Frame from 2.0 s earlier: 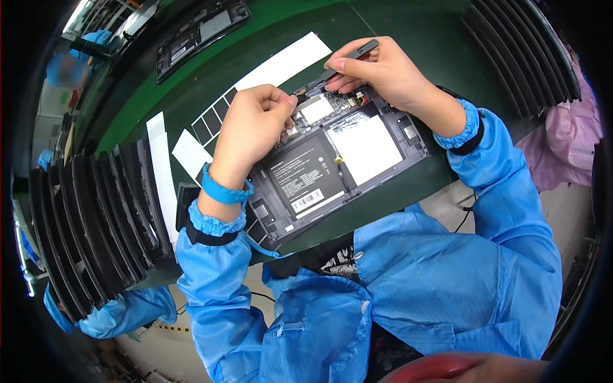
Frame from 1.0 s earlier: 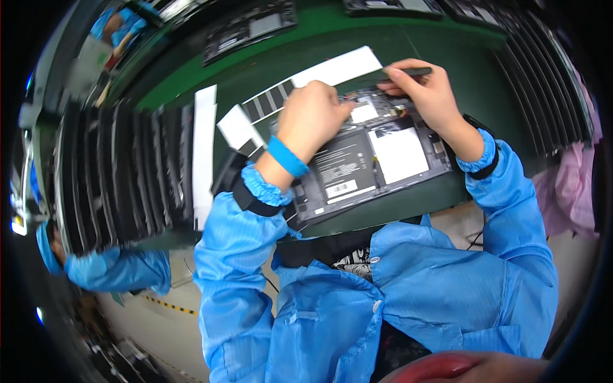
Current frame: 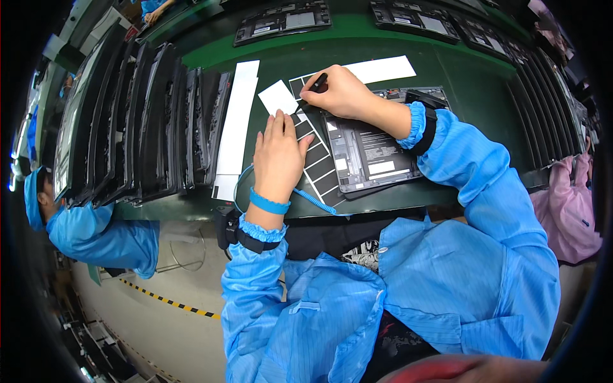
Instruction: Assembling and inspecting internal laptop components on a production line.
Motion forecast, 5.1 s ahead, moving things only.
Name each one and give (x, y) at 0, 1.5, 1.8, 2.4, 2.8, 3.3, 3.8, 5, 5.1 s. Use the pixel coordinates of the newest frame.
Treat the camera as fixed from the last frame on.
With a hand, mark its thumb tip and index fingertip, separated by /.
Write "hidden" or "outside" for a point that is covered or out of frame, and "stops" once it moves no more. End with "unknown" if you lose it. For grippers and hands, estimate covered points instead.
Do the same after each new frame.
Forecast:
black tweezers: (313, 89) (397, 89) (396, 85) (308, 87) (305, 93) (452, 73) (454, 88) (457, 80) (471, 94)
left hand: (308, 136)/(285, 115) (386, 151)/(377, 118) (385, 149)/(373, 113) (303, 139)/(283, 118) (303, 139)/(282, 119) (383, 127)/(380, 104) (424, 155)/(431, 141) (422, 160)/(418, 125) (415, 166)/(410, 128)
right hand: (304, 96)/(306, 92) (388, 87)/(382, 88) (387, 84)/(380, 80) (301, 91)/(306, 88) (297, 99)/(297, 94) (444, 68)/(435, 66) (452, 84)/(440, 86) (458, 79)/(450, 77) (468, 88)/(460, 88)

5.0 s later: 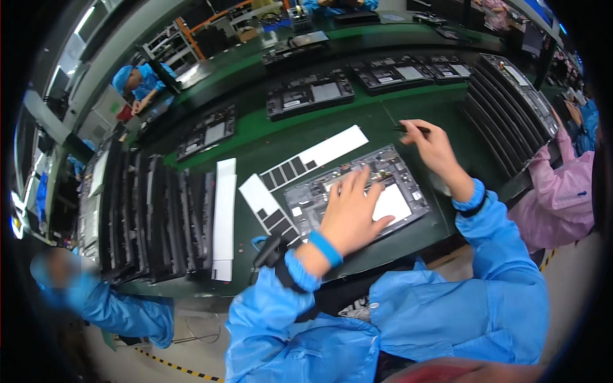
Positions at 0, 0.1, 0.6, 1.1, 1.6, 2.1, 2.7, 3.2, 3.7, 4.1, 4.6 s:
black tweezers: (412, 129) (428, 138) hidden hidden hidden hidden (334, 131) (337, 138) (346, 119) (381, 140) (379, 147)
open laptop chassis with battery: (356, 199) (356, 199) (377, 162) (360, 140) (297, 99) (258, 111) stops
open laptop chassis with battery: (309, 95) (309, 95) (309, 95) (305, 87) (269, 63) (366, 192) (362, 208) stops
left hand: (387, 218)/(377, 188) (377, 226)/(366, 195) (312, 189)/(305, 164) (270, 97)/(265, 105) (209, 84)/(212, 83) (340, 237)/(328, 236) (326, 173)/(315, 160) (331, 178)/(319, 162) (329, 170)/(318, 163) (345, 165)/(337, 171) (348, 165)/(341, 176)
right hand: (411, 129)/(405, 129) (422, 135)/(416, 136) (435, 146)/(431, 128) (406, 126)/(404, 115) (329, 82)/(334, 74) (408, 158)/(407, 137) (327, 127)/(326, 135) (333, 140)/(333, 139) (339, 119)/(336, 118) (378, 141)/(373, 141) (375, 146)/(374, 146)

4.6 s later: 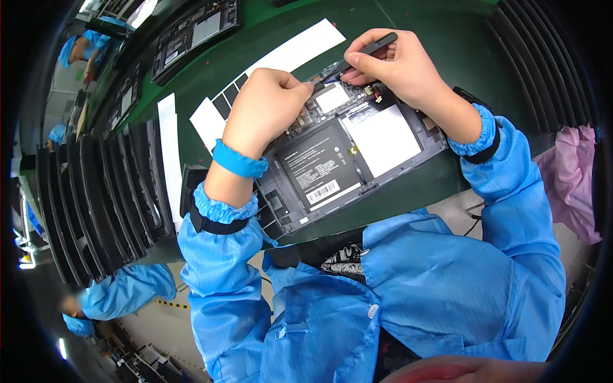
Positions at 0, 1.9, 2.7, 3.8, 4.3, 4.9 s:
black tweezers: (356, 57) (227, 112) (323, 86) (317, 74) (223, 106) (288, 47)
left hand: (309, 85)/(302, 100) (244, 159)/(217, 144) (288, 169)/(264, 139) (291, 152)/(267, 118) (240, 146)/(205, 124) (235, 145)/(203, 119)
right hand: (349, 56)/(347, 56) (222, 121)/(226, 117) (310, 87)/(306, 85) (293, 80)/(288, 71) (212, 113)/(222, 106) (270, 52)/(272, 49)

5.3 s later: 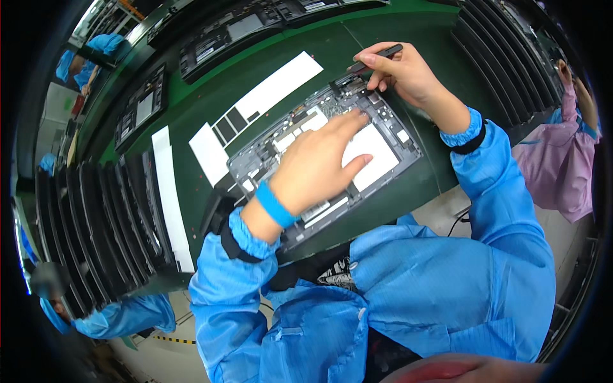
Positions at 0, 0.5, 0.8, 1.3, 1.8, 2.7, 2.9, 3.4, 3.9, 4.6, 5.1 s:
black tweezers: (372, 61) (371, 74) (365, 75) (365, 74) (368, 74) (363, 75) (362, 74) (374, 54) hidden hidden hidden
open laptop chassis with battery: (326, 163) (326, 163) (326, 163) (326, 163) (326, 163) (326, 163) (326, 163) (326, 163) (324, 156) (307, 76) outside
open laptop chassis with battery: (230, 40) (230, 40) (230, 40) (230, 40) (230, 40) (230, 40) (230, 40) (230, 40) (230, 40) (184, 63) (167, 67)
left hand: (360, 157)/(359, 118) (359, 168)/(365, 136) (357, 167)/(365, 132) (359, 161)/(370, 135) (359, 164)/(366, 134) (357, 169)/(366, 140) (358, 166)/(367, 135) (359, 159)/(365, 118) (262, 219)/(253, 194) (158, 85)/(164, 98) (147, 91)/(155, 93)
right hand: (365, 58)/(357, 60) (365, 71)/(358, 74) (362, 71)/(355, 75) (358, 71)/(352, 74) (363, 69)/(357, 73) (357, 72)/(352, 77) (356, 72)/(351, 77) (365, 52)/(354, 51) (378, 101)/(370, 82) (369, 45)/(365, 29) outside

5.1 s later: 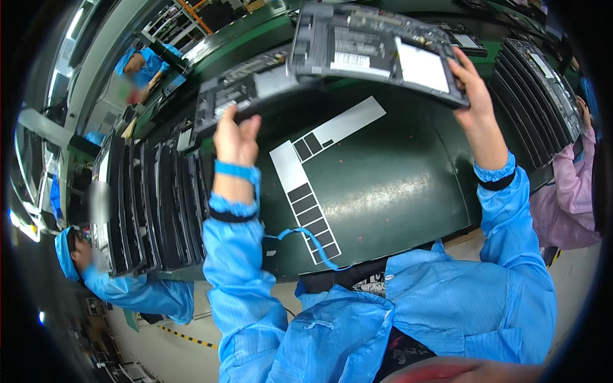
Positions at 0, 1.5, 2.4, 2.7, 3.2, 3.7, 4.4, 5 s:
black tweezers: hidden hidden hidden hidden hidden (322, 99) (328, 113) (328, 112)
open laptop chassis with battery: (378, 50) (315, 66) (117, 161) (88, 205) (101, 199) stops
open laptop chassis with battery: (251, 88) (377, 182) stops
left hand: (232, 104)/(236, 108) (317, 230)/(299, 208) (104, 257)/(91, 241) (94, 255)/(78, 242) (117, 250)/(95, 220) (280, 161)/(276, 153) (325, 157)/(315, 142) (323, 155)/(313, 138)
right hand: (450, 60)/(448, 49) (341, 51)/(350, 42) (150, 16)/(146, 30) (194, 35)/(195, 51) (379, 40)/(368, 47) (312, 96)/(319, 108) (321, 116)/(323, 113) (321, 110)/(325, 109)

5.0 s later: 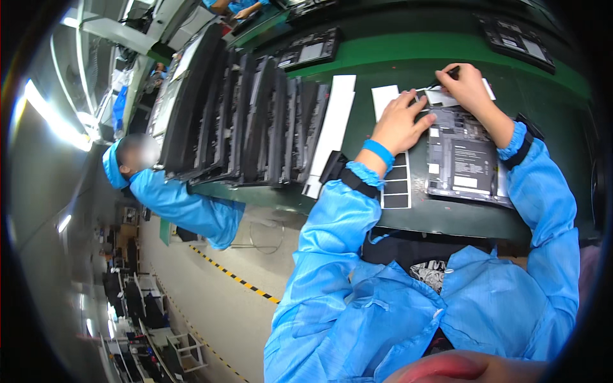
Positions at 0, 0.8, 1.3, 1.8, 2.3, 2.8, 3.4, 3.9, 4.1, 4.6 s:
black tweezers: (443, 79) (435, 76) (500, 87) (521, 118) (517, 122) (515, 123) (496, 112) (411, 111) (411, 110) (410, 116)
left hand: (430, 118)/(422, 99) (423, 117)/(419, 100) (425, 102)/(420, 95) (488, 121)/(477, 123) (486, 119)/(477, 125) (485, 121)/(468, 125) (397, 164)/(386, 144) (404, 160)/(387, 135) stops
right hand: (437, 74)/(440, 75) (431, 76)/(430, 76) (501, 77)/(495, 78) (520, 112)/(512, 112) (514, 117)/(509, 115) (510, 120)/(506, 119) (490, 108)/(485, 107) (404, 111)/(407, 108) (402, 110)/(406, 108) (402, 118)/(404, 114)

